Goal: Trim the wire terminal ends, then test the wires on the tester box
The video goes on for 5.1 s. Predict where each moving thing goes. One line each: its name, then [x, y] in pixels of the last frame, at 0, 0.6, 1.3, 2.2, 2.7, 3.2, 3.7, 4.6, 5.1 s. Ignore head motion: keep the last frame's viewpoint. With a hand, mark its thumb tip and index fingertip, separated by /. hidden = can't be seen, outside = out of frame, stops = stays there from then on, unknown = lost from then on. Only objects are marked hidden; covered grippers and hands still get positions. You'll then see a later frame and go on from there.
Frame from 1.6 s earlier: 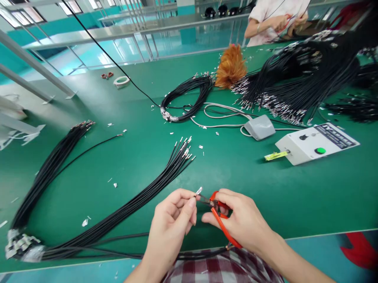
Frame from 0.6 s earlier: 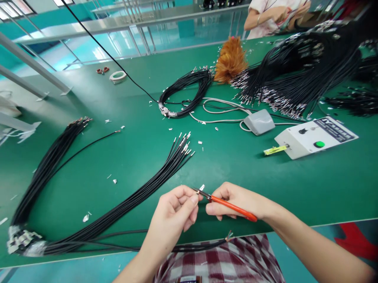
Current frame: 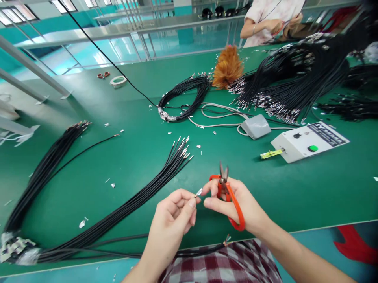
red-handled scissors: [227, 197] [218, 195] [229, 189] [228, 195] [226, 197] [225, 203] [217, 198] stops
black cable with stripped end: [130, 237] [113, 249] [132, 239] [138, 239] [139, 239] [136, 240] [129, 244] [130, 245] [133, 245]
left hand: [199, 197]/[198, 206] [201, 211]/[201, 226] [205, 200]/[197, 205] [202, 197]/[199, 197] [203, 197]/[201, 201] [197, 194]/[196, 192] [201, 196]/[194, 200] stops
right hand: [203, 203]/[216, 201] [195, 202]/[209, 196] [207, 192]/[215, 189] [205, 197]/[215, 195] [201, 197]/[213, 196] [204, 202]/[212, 202] [209, 195]/[221, 197] [211, 193]/[223, 197] [209, 196]/[224, 199]

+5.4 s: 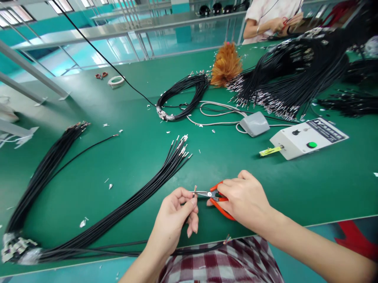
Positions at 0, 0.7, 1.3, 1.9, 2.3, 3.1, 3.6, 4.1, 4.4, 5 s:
red-handled scissors: [217, 197] [225, 170] [225, 187] [227, 191] [228, 198] [230, 196] [219, 210] [222, 210] stops
black cable with stripped end: [130, 244] [190, 239] stops
black cable with stripped end: hidden hidden [144, 210] [147, 212] [147, 211] [144, 218] [138, 219] [140, 218] stops
left hand: [200, 195]/[193, 201] [184, 178]/[189, 176] [194, 198]/[196, 198] [204, 201]/[208, 208] [200, 201]/[201, 209] [200, 197]/[200, 206] [195, 190]/[196, 197] [200, 194]/[195, 204] [201, 194]/[195, 206] [202, 196]/[196, 205]
right hand: [207, 196]/[223, 199] [222, 153]/[213, 173] [204, 188]/[210, 188] [212, 192]/[215, 189] [208, 201]/[213, 197] [202, 195]/[215, 195] [204, 213]/[226, 213] [200, 217]/[221, 221] [201, 212]/[218, 227] [199, 213]/[218, 226]

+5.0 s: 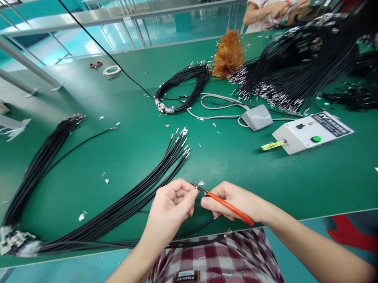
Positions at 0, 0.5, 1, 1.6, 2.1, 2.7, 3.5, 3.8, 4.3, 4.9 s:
red-handled scissors: [223, 203] [226, 180] [226, 181] [234, 166] [229, 184] [236, 191] [238, 188] [235, 191] [234, 193] [232, 224]
black cable with stripped end: [141, 212] [139, 213] [144, 209] [137, 216] [145, 214] [149, 204] [149, 208] [152, 208] [150, 208] [148, 208]
left hand: [202, 190]/[197, 199] [197, 186]/[193, 196] [201, 191]/[199, 196] [203, 189]/[197, 195] [199, 190]/[199, 200] [200, 194]/[203, 198] [204, 193]/[205, 196] [209, 191]/[212, 188] [205, 192]/[206, 195] [197, 185]/[197, 187]
right hand: [200, 207]/[219, 219] [202, 188]/[216, 189] [202, 187]/[215, 183] [214, 163]/[218, 157] [203, 184]/[215, 183] [211, 191]/[218, 188] [215, 184]/[223, 184] [211, 188]/[221, 189] [209, 189]/[220, 190] [220, 200]/[223, 241]

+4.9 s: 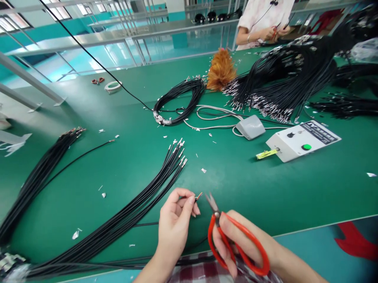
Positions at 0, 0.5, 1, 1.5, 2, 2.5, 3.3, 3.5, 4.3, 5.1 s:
red-handled scissors: [230, 237] [221, 238] [228, 224] [220, 186] [216, 188] [222, 195] [225, 202] [225, 201] [225, 210] [215, 218]
black cable with stripped end: [145, 224] [147, 223] [146, 223] [135, 240] [193, 241] stops
black cable with stripped end: hidden hidden hidden hidden [129, 213] [141, 235] [143, 241] [143, 241] [126, 251] [122, 252]
left hand: [195, 196]/[194, 199] [197, 198]/[196, 200] [191, 186]/[195, 195] [190, 228]/[195, 238] [174, 185]/[177, 186] [199, 203]/[201, 209] [200, 205]/[199, 209] [200, 205]/[197, 209] [192, 200]/[192, 206] [195, 202]/[194, 210]
right hand: [217, 213]/[221, 257] [207, 212]/[213, 258] [221, 202]/[224, 242] [218, 167]/[202, 178] [209, 172]/[197, 179] [202, 199]/[209, 196] [202, 198]/[211, 200] [201, 200]/[213, 200] [204, 205]/[213, 206] [198, 223]/[222, 222]

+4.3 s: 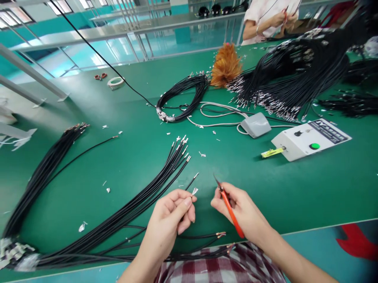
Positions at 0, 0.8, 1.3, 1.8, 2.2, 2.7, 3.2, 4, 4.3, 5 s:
red-handled scissors: [229, 208] [218, 215] [229, 207] [228, 195] [220, 178] [229, 188] [228, 196] [241, 193] [236, 201] [236, 202]
black cable with stripped end: [131, 245] [127, 246] [128, 245] [137, 242] [132, 246] [138, 240] [144, 237] [149, 230] [150, 230] [147, 232]
left hand: [196, 197]/[196, 203] [199, 199]/[198, 207] [195, 199]/[195, 205] [203, 205]/[197, 208] [203, 210]/[204, 225] [206, 202]/[196, 207] [202, 200]/[196, 206] [206, 207]/[205, 216] [207, 205]/[205, 211] [205, 200]/[204, 203]
right hand: [208, 202]/[217, 204] [201, 220]/[225, 220] [205, 211]/[223, 213] [201, 200]/[216, 199] [201, 181]/[212, 179] [206, 192]/[215, 189] [203, 199]/[216, 197] [214, 193]/[223, 195] [212, 198]/[222, 199] [210, 199]/[221, 199]

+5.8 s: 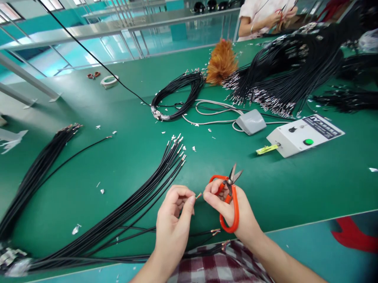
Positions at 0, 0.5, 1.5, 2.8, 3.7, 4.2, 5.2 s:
red-handled scissors: [228, 198] [224, 239] [218, 235] [227, 199] [221, 227] [224, 227] [246, 204]
black cable with stripped end: [142, 232] [141, 233] [143, 234] [137, 236] [123, 245] [122, 246] [125, 250]
left hand: [194, 197]/[195, 200] [192, 196]/[192, 198] [191, 197]/[192, 202] [198, 206]/[202, 214] [191, 202]/[189, 211] [190, 202]/[186, 212] [199, 220]/[198, 235]
right hand: [208, 192]/[215, 197] [206, 223]/[219, 273] [203, 219]/[217, 264] [200, 199]/[211, 198] [209, 202]/[224, 257] [213, 210]/[227, 257] [244, 182]/[250, 229]

